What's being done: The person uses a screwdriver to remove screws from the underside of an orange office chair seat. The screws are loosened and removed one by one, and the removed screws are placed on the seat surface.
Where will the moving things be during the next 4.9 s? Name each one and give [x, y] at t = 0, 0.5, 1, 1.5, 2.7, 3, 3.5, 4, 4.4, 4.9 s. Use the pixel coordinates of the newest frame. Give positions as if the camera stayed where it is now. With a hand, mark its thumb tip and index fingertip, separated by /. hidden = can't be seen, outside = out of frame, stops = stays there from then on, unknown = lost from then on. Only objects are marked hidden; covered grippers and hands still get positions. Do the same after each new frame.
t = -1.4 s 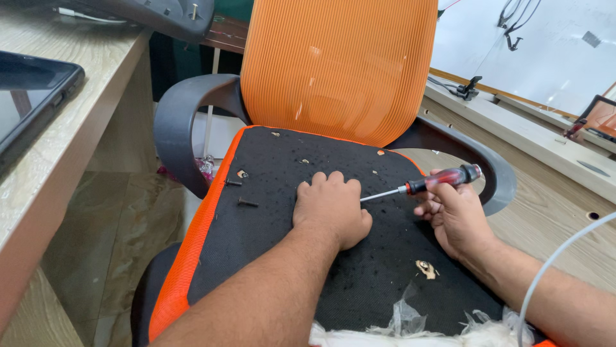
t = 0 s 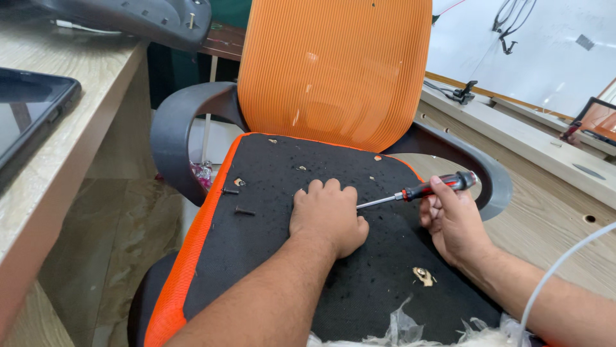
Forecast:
right hand: [434, 179]/[434, 187] [436, 195]/[432, 189] [434, 182]/[431, 192] [436, 181]/[428, 189] [438, 185]/[442, 184] [437, 192]/[440, 187] [436, 193]/[439, 189] [452, 183]/[456, 185] [436, 191]/[450, 180] [440, 184]/[454, 181]

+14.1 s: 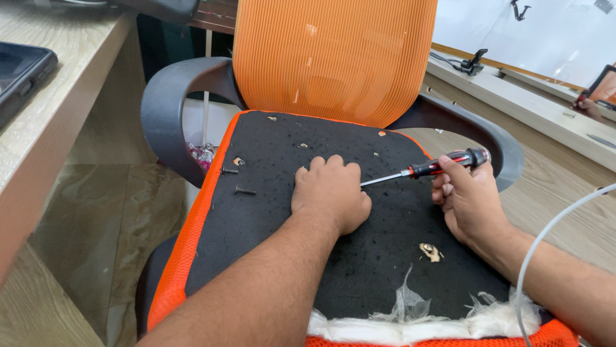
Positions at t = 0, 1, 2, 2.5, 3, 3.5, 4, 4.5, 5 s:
right hand: [443, 158]/[453, 157] [445, 153]/[444, 164] [443, 159]/[440, 170] [445, 161]/[443, 167] [459, 159]/[449, 165] [463, 167]/[458, 164] [460, 169]/[457, 160] [463, 171]/[460, 162] [457, 172]/[454, 169]

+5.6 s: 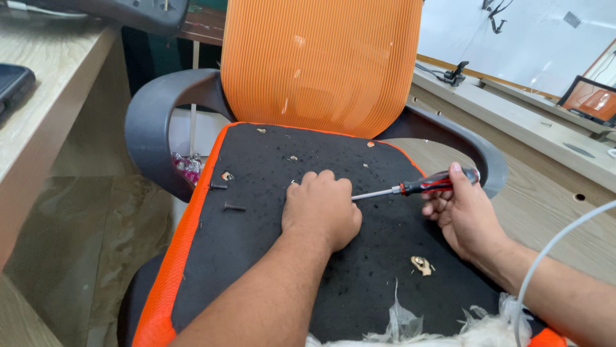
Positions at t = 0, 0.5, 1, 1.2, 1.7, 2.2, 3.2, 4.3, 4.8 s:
right hand: [456, 169]/[440, 181] [440, 177]/[438, 178] [438, 189]/[442, 178] [437, 174]/[434, 175] [441, 190]/[443, 181] [443, 191]/[443, 178] [443, 184]/[439, 177] [447, 168]/[433, 185] [434, 180]/[425, 191]

